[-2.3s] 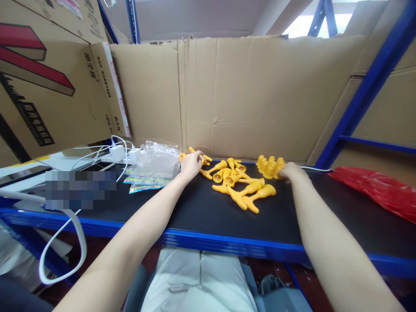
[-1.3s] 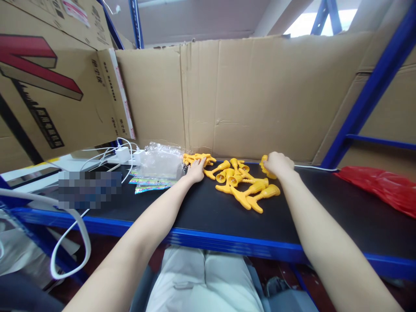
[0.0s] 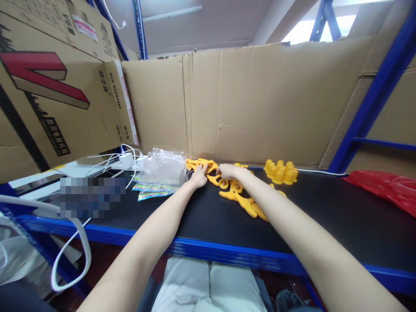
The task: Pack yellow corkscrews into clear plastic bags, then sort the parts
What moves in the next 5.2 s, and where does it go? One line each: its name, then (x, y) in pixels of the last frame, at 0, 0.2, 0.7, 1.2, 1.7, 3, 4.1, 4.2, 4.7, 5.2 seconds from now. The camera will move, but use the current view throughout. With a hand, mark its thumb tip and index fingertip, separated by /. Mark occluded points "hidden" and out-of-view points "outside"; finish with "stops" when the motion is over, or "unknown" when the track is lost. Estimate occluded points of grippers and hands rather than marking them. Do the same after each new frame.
yellow corkscrew T-handle: (213, 179) (216, 179) (225, 161) (213, 163) (213, 166) (200, 163) (205, 167) (204, 168) hidden hidden
yellow corkscrew sleeve: (222, 173) (225, 175) (236, 161) (230, 168) (232, 168) (237, 164) (301, 180) stops
yellow corkscrew sleeve: (224, 184) (224, 184) (224, 184) (224, 184) (224, 184) (224, 184) (224, 184) (224, 184) (224, 184) (233, 187)
left hand: (204, 178)/(207, 165) (206, 174)/(207, 165) (220, 164)/(222, 152) (217, 169)/(218, 162) (218, 171)/(218, 165) (204, 166)/(206, 163) (210, 175)/(211, 166) (210, 175)/(211, 166) (211, 176)/(214, 176) (216, 175)/(216, 172)
right hand: (223, 179)/(217, 178) (225, 178)/(221, 177) (236, 163)/(230, 160) (232, 169)/(229, 167) (234, 170)/(232, 166) (238, 165)/(236, 161) (295, 171)/(298, 172) (296, 175)/(300, 173) (294, 165)/(303, 160) (227, 180)/(227, 181)

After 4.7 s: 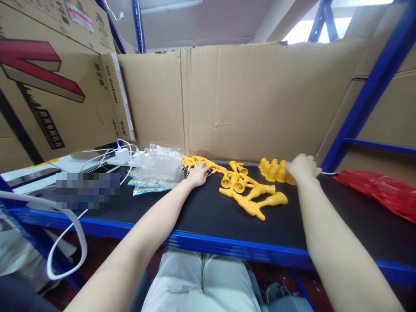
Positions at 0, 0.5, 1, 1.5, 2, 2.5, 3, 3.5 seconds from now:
yellow corkscrew sleeve: (226, 182) (225, 182) (227, 176) (231, 161) (229, 163) (229, 163) stops
left hand: (207, 173)/(210, 172) (212, 172)/(212, 169) (211, 175)/(215, 173) (218, 169)/(218, 158) (209, 161)/(212, 157) (215, 167)/(216, 164) stops
right hand: (287, 163)/(296, 158) (223, 176)/(222, 178) (223, 177)/(223, 174) (234, 164)/(229, 159) (227, 166)/(225, 161) (231, 166)/(226, 160) (228, 167)/(227, 163) (229, 168)/(229, 166)

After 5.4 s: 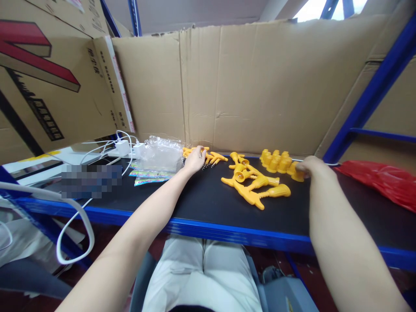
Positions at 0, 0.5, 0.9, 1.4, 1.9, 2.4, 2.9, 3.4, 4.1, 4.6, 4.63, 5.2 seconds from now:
yellow corkscrew T-handle: (229, 182) (229, 182) (229, 182) (229, 182) (229, 182) (229, 182) (223, 184) (211, 154) (210, 151) (213, 153) (213, 153) (216, 156)
yellow corkscrew sleeve: (238, 169) (238, 169) (238, 169) (238, 169) (238, 169) (239, 168) (232, 170) (232, 150) (234, 150) (237, 152) (238, 151) (233, 158)
left hand: (205, 151)/(205, 149) (204, 150)/(204, 152) (203, 152)/(204, 151) (202, 152)/(205, 150) (203, 154)/(205, 151) (209, 160)/(207, 154) (217, 158)/(217, 157) (217, 158)/(214, 152) (214, 155)/(215, 148) (217, 157)/(217, 151) (217, 157)/(217, 151) (221, 161)/(222, 153)

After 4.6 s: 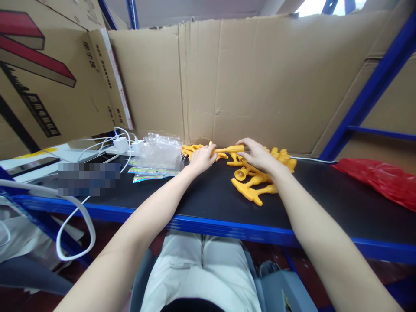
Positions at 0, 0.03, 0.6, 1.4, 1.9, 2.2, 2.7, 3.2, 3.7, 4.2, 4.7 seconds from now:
yellow corkscrew T-handle: (212, 150) (212, 150) (215, 153) (216, 152) (197, 149) (198, 147) (201, 147) (201, 150) hidden hidden hidden
yellow corkscrew sleeve: (236, 149) (237, 148) (232, 155) (237, 151) (295, 144) (293, 152) (288, 165) hidden hidden hidden hidden
yellow corkscrew T-handle: (254, 170) (254, 170) (254, 170) (254, 170) (254, 170) (254, 170) (254, 170) (252, 172) (250, 174) (247, 146) (217, 152)
yellow corkscrew sleeve: (240, 174) (240, 174) (240, 174) (240, 174) (240, 174) (240, 174) (240, 174) (240, 174) (235, 172) (248, 153) (232, 156)
left hand: (216, 154)/(216, 148) (216, 154)/(216, 148) (220, 158)/(221, 151) (222, 157)/(220, 152) (200, 153)/(203, 150) (203, 153)/(203, 149) (208, 156)/(206, 147) (211, 157)/(209, 151) (213, 161)/(211, 156) (221, 156)/(224, 144) (222, 157)/(224, 149)
right hand: (238, 152)/(236, 147) (239, 152)/(236, 146) (231, 157)/(228, 156) (239, 151)/(234, 149) (286, 145)/(293, 144) unknown

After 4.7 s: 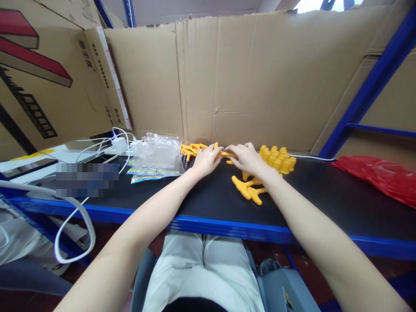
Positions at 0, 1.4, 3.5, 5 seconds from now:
yellow corkscrew T-handle: (216, 151) (214, 153) (203, 152) (204, 150)
yellow corkscrew sleeve: (232, 155) (231, 155) (297, 166) (298, 167)
yellow corkscrew with sleeve: (262, 178) (262, 178) (262, 178) (242, 170)
left hand: (221, 156)/(223, 148) (218, 158)/(218, 151) (208, 158)/(209, 150) (215, 162)/(213, 154)
right hand: (231, 157)/(226, 152) (232, 159)/(231, 155) (290, 157)/(296, 151) (231, 169)/(232, 167)

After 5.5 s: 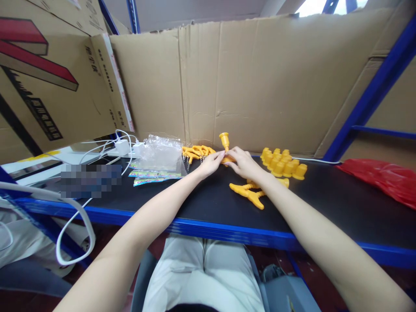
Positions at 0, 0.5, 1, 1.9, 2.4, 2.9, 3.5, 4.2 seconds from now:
yellow corkscrew with sleeve: (226, 149) (221, 149) (220, 153) (221, 154) (224, 153) (224, 156) (227, 147) (232, 139)
left hand: (223, 152)/(230, 153) (218, 155)/(218, 156) (214, 155)/(214, 150) (211, 157)/(212, 152) (215, 157)/(216, 152) (213, 157)/(217, 150) (222, 149)/(220, 147) (228, 138)/(227, 130)
right hand: (227, 162)/(223, 155) (233, 148)/(233, 141) (231, 155)/(235, 153) (235, 153)/(233, 146) (234, 155)/(234, 150) (231, 160)/(229, 157) (241, 150)/(238, 147) (243, 146)/(237, 141)

